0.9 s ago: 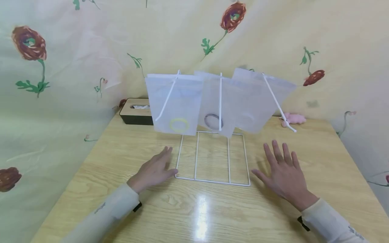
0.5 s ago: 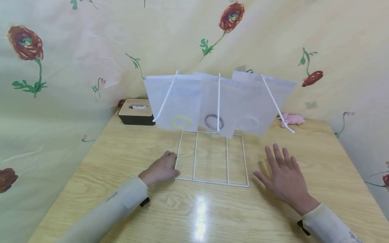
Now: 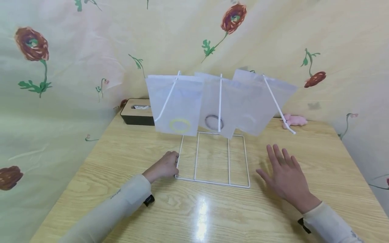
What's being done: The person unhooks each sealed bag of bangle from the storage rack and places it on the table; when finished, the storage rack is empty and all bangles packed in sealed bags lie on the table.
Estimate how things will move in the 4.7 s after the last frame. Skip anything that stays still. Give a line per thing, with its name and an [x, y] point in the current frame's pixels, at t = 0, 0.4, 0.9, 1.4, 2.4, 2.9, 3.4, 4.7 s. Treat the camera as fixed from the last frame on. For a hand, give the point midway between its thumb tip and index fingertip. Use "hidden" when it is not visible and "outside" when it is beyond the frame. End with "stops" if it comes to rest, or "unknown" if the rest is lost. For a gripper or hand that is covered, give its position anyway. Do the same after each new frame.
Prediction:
plastic bag with white bangle: [261, 102] [261, 102] [261, 102] [263, 103] [259, 112] [264, 123] [263, 126] [275, 154]
right hand: [270, 158] [276, 146] [294, 110] [292, 95] [306, 92] [312, 100] [314, 106] [336, 129]

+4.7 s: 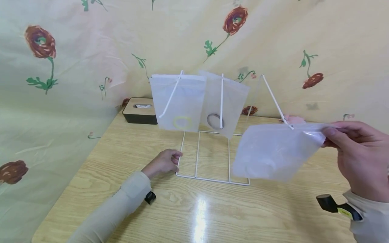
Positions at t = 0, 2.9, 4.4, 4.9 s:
plastic bag with white bangle: [275, 151] hidden hidden [334, 170]

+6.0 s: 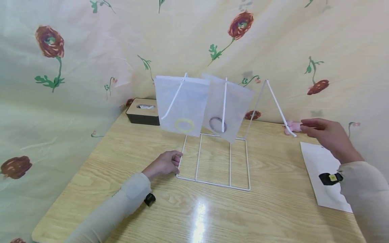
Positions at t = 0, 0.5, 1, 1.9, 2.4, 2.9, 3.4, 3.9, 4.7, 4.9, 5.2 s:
plastic bag with dark bangle: [226, 108] [226, 108] [226, 108] [226, 108] [225, 109] [223, 115] [223, 120] [223, 125] [222, 134] [222, 136] [221, 140]
right hand: [307, 125] [287, 122] [273, 117] [252, 98] [255, 96] [257, 98] [258, 101] [259, 105] [261, 114] [261, 117] [262, 121]

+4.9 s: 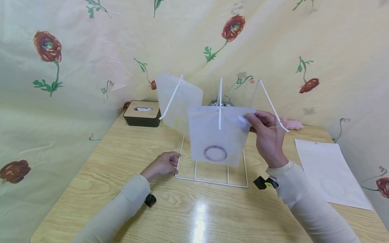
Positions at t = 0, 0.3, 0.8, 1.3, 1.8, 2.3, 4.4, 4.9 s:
plastic bag with dark bangle: [219, 135] [217, 139] [217, 147] [216, 156] [234, 161] [269, 171] [284, 165] [284, 164]
right hand: [255, 114] [255, 119] [257, 125] [263, 132] [280, 137] [311, 146] [301, 142] [304, 140]

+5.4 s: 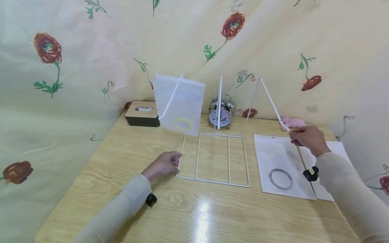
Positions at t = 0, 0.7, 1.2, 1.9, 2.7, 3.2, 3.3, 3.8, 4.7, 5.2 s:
left hand: [187, 164] [187, 164] [187, 164] [189, 163] [189, 163] [188, 163] [187, 161] [172, 127] [170, 90] [170, 87]
right hand: [296, 135] [255, 156] [253, 159] [256, 152] [255, 117] [254, 118] stops

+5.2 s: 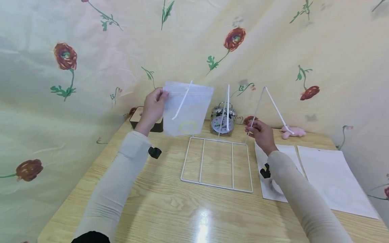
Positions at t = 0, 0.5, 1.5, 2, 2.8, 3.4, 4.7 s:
plastic bag with yellow bangle: [186, 110] [188, 114] [184, 124] [182, 129] [180, 133] [179, 142] [160, 157]
left hand: [175, 93] [175, 94] [170, 102] [167, 106] [166, 108] [161, 116] [152, 130]

